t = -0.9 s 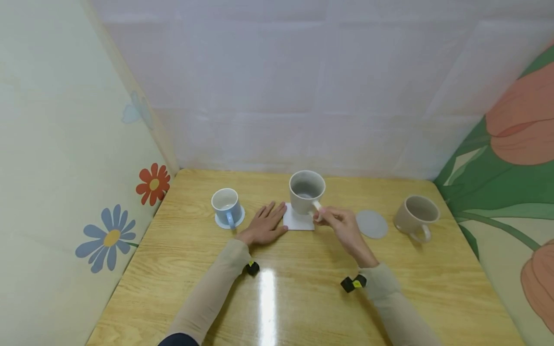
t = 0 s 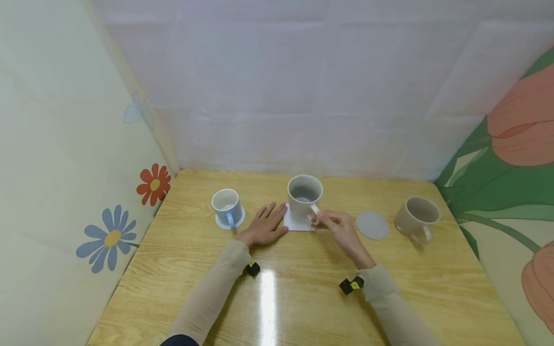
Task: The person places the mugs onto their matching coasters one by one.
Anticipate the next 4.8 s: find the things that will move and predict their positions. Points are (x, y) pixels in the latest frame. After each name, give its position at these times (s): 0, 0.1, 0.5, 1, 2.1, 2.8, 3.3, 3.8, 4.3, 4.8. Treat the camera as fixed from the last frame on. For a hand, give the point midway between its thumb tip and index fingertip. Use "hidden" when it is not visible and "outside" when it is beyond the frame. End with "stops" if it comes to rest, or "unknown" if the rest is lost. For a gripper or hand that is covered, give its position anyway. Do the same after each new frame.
right hand: (320, 218) (320, 219) (318, 219) (317, 222) (316, 225) (315, 228) (314, 229) (315, 227) (321, 225) (332, 223)

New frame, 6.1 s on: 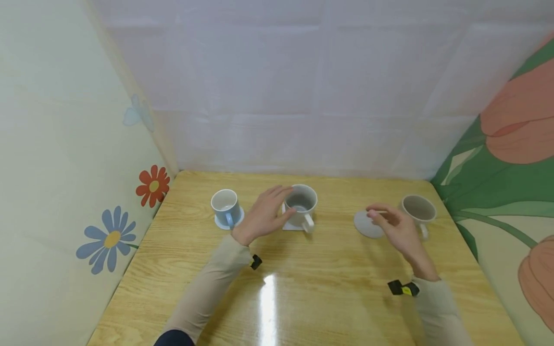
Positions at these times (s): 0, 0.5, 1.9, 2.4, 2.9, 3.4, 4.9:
left hand: (300, 200) (313, 196) (353, 205) (362, 205) (369, 209) (370, 217) (368, 222)
right hand: (375, 212) (396, 211) (434, 215) (442, 221) (439, 227) (430, 234) (425, 234)

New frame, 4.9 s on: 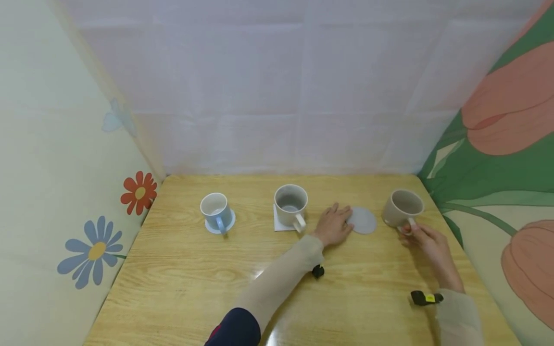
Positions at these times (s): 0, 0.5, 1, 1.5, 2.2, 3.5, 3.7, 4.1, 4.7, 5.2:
taupe mug: (403, 209) (403, 208) (403, 208) (405, 207) (408, 205) (403, 201) (402, 200) (400, 200) (396, 200) (391, 201)

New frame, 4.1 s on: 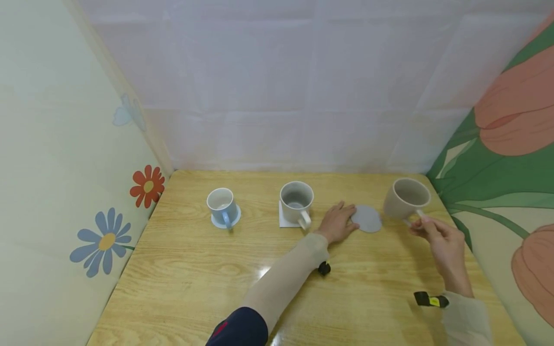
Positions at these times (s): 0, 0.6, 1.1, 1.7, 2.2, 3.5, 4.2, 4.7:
taupe mug: (407, 199) (403, 199) (398, 200) (391, 201) (387, 203) (380, 204) (378, 205) (377, 207)
right hand: (424, 222) (422, 223) (417, 222) (410, 221) (405, 221) (395, 223) (392, 225) (391, 227)

